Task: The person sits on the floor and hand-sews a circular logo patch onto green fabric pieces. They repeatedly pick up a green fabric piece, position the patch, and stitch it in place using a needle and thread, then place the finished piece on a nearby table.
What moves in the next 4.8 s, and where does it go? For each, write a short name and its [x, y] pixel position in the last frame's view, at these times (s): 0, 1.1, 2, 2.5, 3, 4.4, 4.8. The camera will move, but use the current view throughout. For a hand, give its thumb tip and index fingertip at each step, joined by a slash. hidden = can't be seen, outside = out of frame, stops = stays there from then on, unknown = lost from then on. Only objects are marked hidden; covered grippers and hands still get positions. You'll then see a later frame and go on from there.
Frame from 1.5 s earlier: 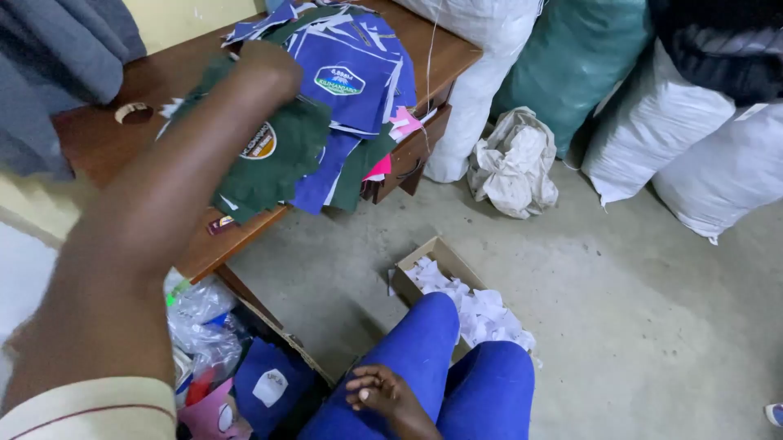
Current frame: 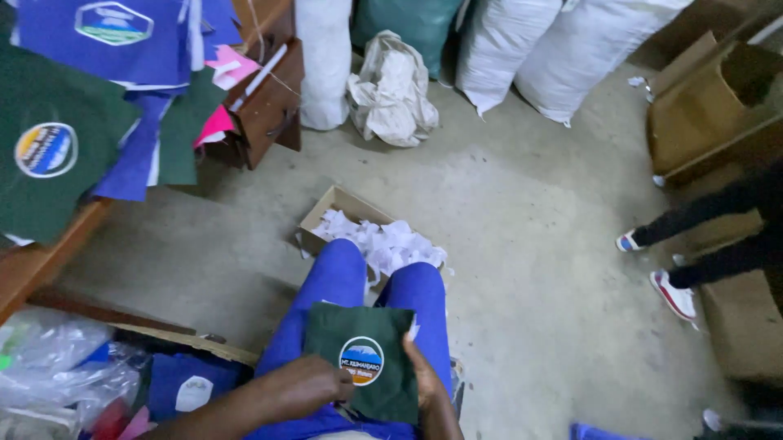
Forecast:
green fabric piece with round logo: [361, 362] [357, 353] stops
purple thread snips: hidden [346, 350] [343, 342] [315, 325] [344, 337] [355, 358] [351, 355]
left hand: [333, 398]/[335, 399] [345, 364]/[358, 344] [358, 351]/[362, 311] [338, 324]/[339, 330] [343, 348]/[357, 321] [342, 368]/[370, 353] [337, 368]/[361, 348]
right hand: [394, 345]/[371, 337] [378, 340]/[375, 325] [389, 335]/[374, 328] [388, 339]/[374, 326] [394, 335]/[379, 327] stops

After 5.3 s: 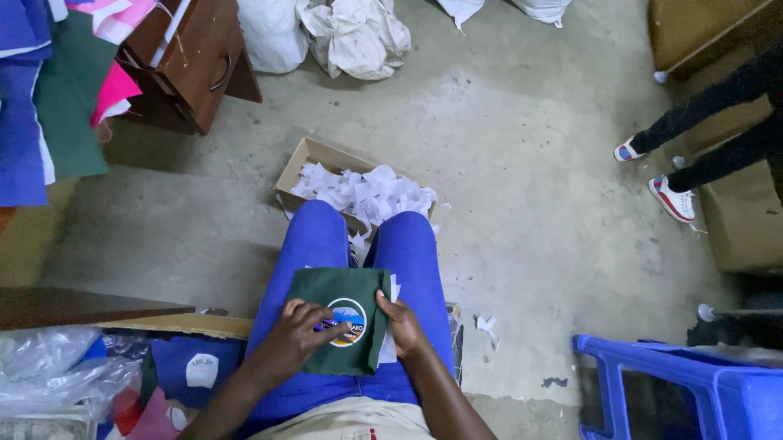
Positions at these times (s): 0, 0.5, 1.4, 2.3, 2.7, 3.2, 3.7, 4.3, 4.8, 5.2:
green fabric piece with round logo: [341, 320] [340, 323] [339, 319] [347, 318] [353, 319] [374, 316] [374, 324] [374, 324] hidden hidden
green fabric piece with round logo: outside outside outside outside outside outside outside [107, 255] [351, 331] [365, 333]
purple thread snips: [330, 325] [328, 325] [332, 319] [310, 321] [280, 385] [218, 295] outside [102, 250] [281, 287] [319, 330]
left hand: [322, 333]/[349, 326] [331, 338]/[344, 329] [338, 330]/[349, 316] [339, 320]/[349, 286] [318, 397]/[361, 390] [237, 277]/[242, 264] outside [129, 233]/[119, 217] [300, 272]/[290, 249] [331, 336]/[325, 295]
right hand: [378, 294]/[361, 291] [376, 295]/[359, 293] [376, 292]/[359, 289] [381, 314]/[365, 304] [394, 315]/[375, 296] [405, 315]/[409, 290] [437, 300]/[466, 285] [363, 339]/[358, 295] [401, 317]/[393, 299] [388, 324]/[405, 283]

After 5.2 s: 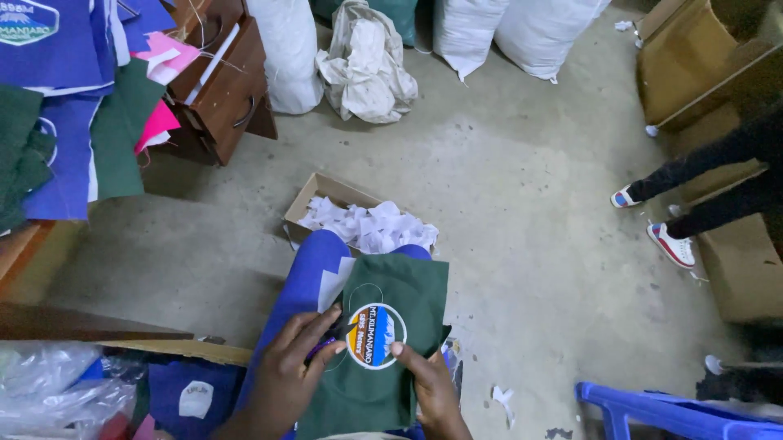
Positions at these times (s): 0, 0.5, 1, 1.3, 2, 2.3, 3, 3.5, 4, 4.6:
green fabric piece with round logo: [374, 340] [386, 347] [387, 349] [388, 351] [389, 353] [393, 352] [393, 348] hidden hidden [389, 340]
purple thread snips: [328, 343] [340, 346] [328, 351] [337, 353] [342, 355] [341, 351] [344, 346] [338, 349] [337, 345] [324, 334]
left hand: [339, 350]/[336, 310] [342, 362]/[346, 336] [340, 359]/[341, 335] [338, 363]/[342, 346] [342, 363]/[348, 346] [338, 361]/[344, 343] [341, 358]/[340, 336] [342, 356]/[339, 333] [342, 351]/[342, 332] [324, 349]/[333, 320]
right hand: [393, 340]/[410, 305] [409, 360]/[416, 329] [414, 357]/[408, 331] [418, 355]/[406, 335] [420, 359]/[406, 342] [423, 358]/[408, 346] [414, 367]/[423, 344] unknown

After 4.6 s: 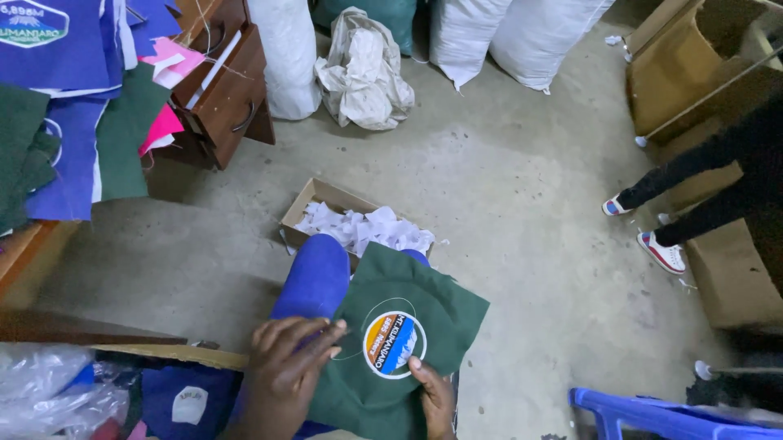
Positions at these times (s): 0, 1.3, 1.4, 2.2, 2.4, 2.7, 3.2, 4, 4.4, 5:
green fabric piece with round logo: [394, 343] [382, 361] [383, 359] [390, 346] [393, 343] [395, 342] [394, 340] [398, 342] [405, 344] [404, 342]
purple thread snips: [330, 337] [346, 349] [344, 350] [336, 349] [338, 358] [341, 355] [346, 354] [344, 351] [346, 351] [355, 357]
left hand: [330, 352]/[340, 323] [335, 355]/[350, 336] [338, 354]/[352, 339] [345, 365]/[354, 339] [347, 373]/[355, 352] [350, 370]/[358, 347] [350, 369]/[360, 350] [346, 362]/[353, 341] [349, 361]/[356, 339] [354, 365]/[362, 346]
right hand: [412, 358]/[429, 327] [411, 386]/[405, 373] [414, 383]/[406, 369] [416, 373]/[408, 357] [417, 347]/[436, 328] [418, 349]/[435, 328] [416, 356]/[425, 333] [418, 362]/[427, 341] [419, 370]/[437, 352] [423, 361]/[439, 339]

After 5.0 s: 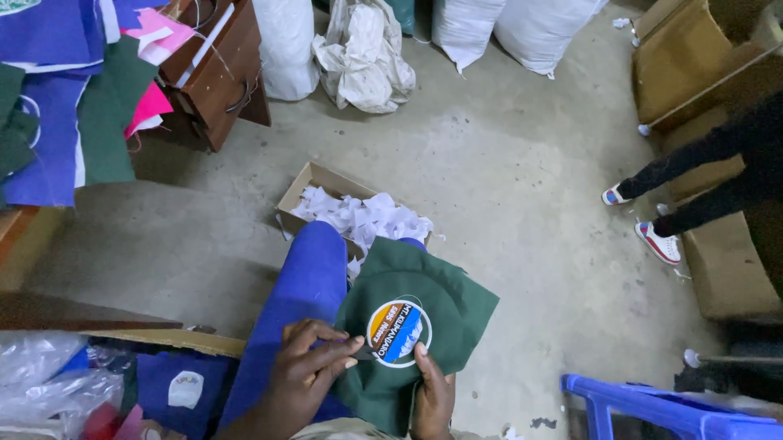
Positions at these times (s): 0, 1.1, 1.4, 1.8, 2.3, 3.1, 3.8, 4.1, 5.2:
green fabric piece with round logo: [401, 332] [390, 332] [389, 331] [384, 335] [386, 336] [381, 339] [378, 342] [379, 346] [380, 355]
purple thread snips: [351, 350] [343, 356] [342, 357] [347, 361] [341, 356] [350, 364] [293, 343] [339, 348] [350, 346]
left hand: [350, 357]/[358, 338] [355, 370]/[363, 349] [357, 372]/[365, 349] [360, 371]/[371, 356] [355, 367]/[362, 347] [353, 374]/[361, 354] [318, 335]/[312, 284] [356, 367]/[365, 323] [338, 355]/[364, 331]
right hand: [420, 352]/[436, 329] [409, 334]/[425, 315] [409, 335]/[424, 314] [402, 339]/[417, 310] [403, 340]/[417, 313] [401, 350]/[411, 322] [402, 350]/[409, 320] [408, 365]/[398, 352] [407, 357]/[420, 328]

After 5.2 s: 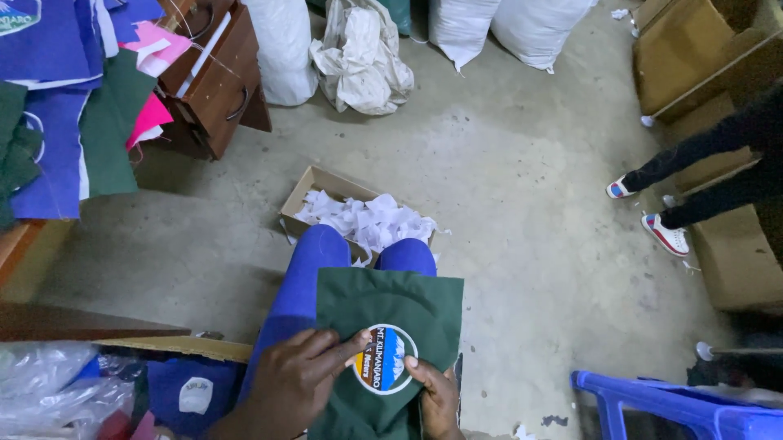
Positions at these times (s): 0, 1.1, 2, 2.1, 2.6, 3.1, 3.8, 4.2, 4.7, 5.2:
green fabric piece with round logo: [384, 357] [382, 361] [395, 355] [395, 356] [390, 344] [385, 332] [419, 328] hidden hidden hidden
green fabric piece with round logo: [9, 122] [9, 122] [9, 122] [9, 122] [9, 122] outside [333, 353] [370, 347] stops
purple thread snips: [352, 348] [351, 350] [366, 386] [366, 385] outside outside [377, 373] [304, 321] [365, 358] [365, 353]
left hand: [342, 358]/[366, 333] [339, 355]/[360, 334] [366, 395]/[379, 386] [363, 395]/[374, 387] outside outside [403, 373]/[393, 378] [325, 315]/[325, 297] [372, 378]/[362, 319] [366, 366]/[368, 334]
right hand: [411, 359]/[424, 329] [410, 369]/[404, 358] [407, 361]/[443, 337] [409, 363]/[445, 337] unknown

